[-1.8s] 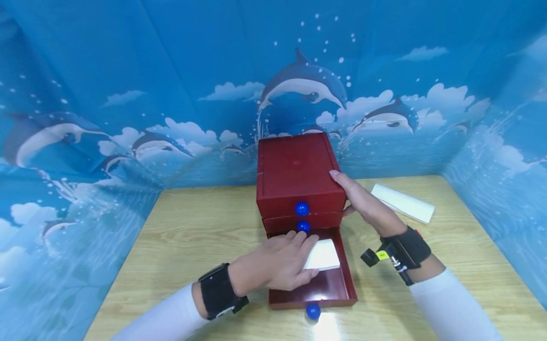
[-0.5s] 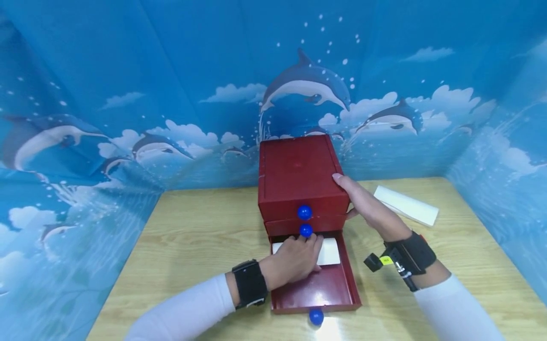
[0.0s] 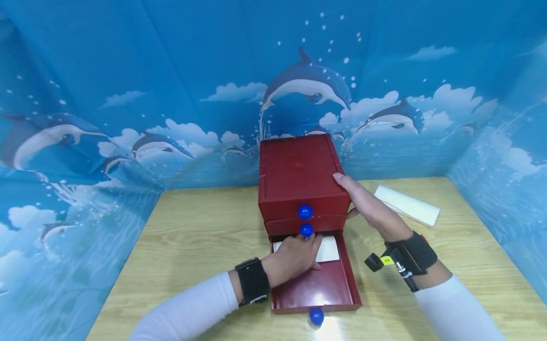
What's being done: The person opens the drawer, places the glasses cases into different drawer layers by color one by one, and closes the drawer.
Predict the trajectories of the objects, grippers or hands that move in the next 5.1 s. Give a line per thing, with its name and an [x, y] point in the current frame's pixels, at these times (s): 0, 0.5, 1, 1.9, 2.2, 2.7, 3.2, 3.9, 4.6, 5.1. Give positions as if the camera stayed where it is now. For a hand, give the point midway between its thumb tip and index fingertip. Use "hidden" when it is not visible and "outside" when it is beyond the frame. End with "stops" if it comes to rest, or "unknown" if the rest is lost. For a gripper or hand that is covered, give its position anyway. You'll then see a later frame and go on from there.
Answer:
left hand: [319, 253] [321, 250] [327, 253] [324, 210] [289, 178] [267, 167] stops
right hand: [331, 178] [330, 177] [330, 177] [329, 177] [330, 177] [330, 177] [330, 176] [336, 177] [361, 193] [383, 195]

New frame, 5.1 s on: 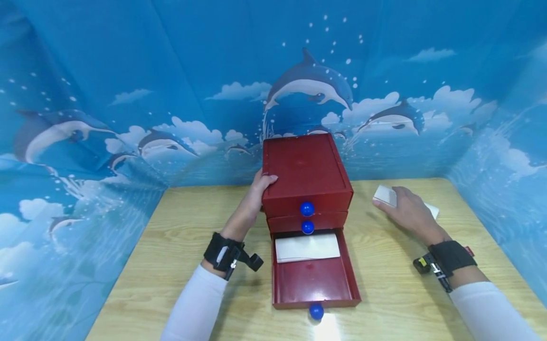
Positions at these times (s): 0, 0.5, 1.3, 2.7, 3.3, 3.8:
white glasses case: [406, 204] [406, 203] [405, 199] [386, 226] [376, 239] [366, 248]
right hand: [383, 194] [389, 198] [394, 195] [375, 227] [363, 239] [352, 251]

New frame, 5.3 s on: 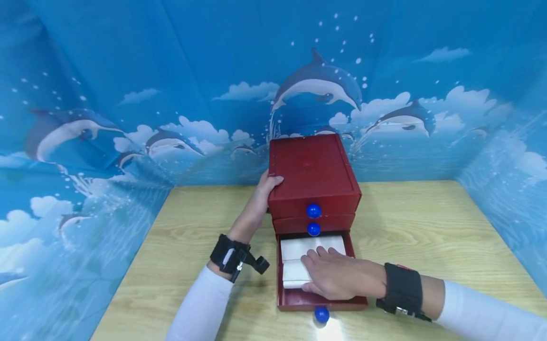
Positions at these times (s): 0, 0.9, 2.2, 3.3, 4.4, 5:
right hand: [301, 275] [303, 287] [306, 289] [311, 306] [322, 331] [312, 317]

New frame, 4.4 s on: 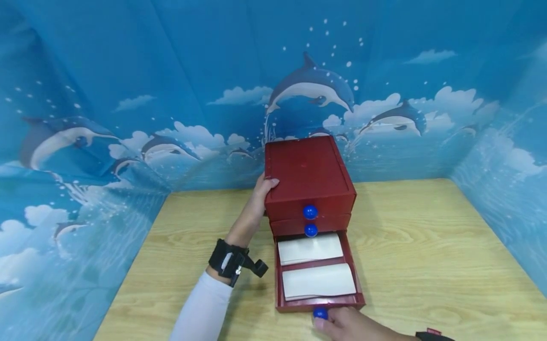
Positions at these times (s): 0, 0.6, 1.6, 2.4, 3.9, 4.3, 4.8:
dark red drawer with blue knob: [320, 301] [317, 296] [315, 270] [313, 255] [311, 239] stops
right hand: [321, 331] [311, 317] [310, 287] [308, 270] [305, 250] stops

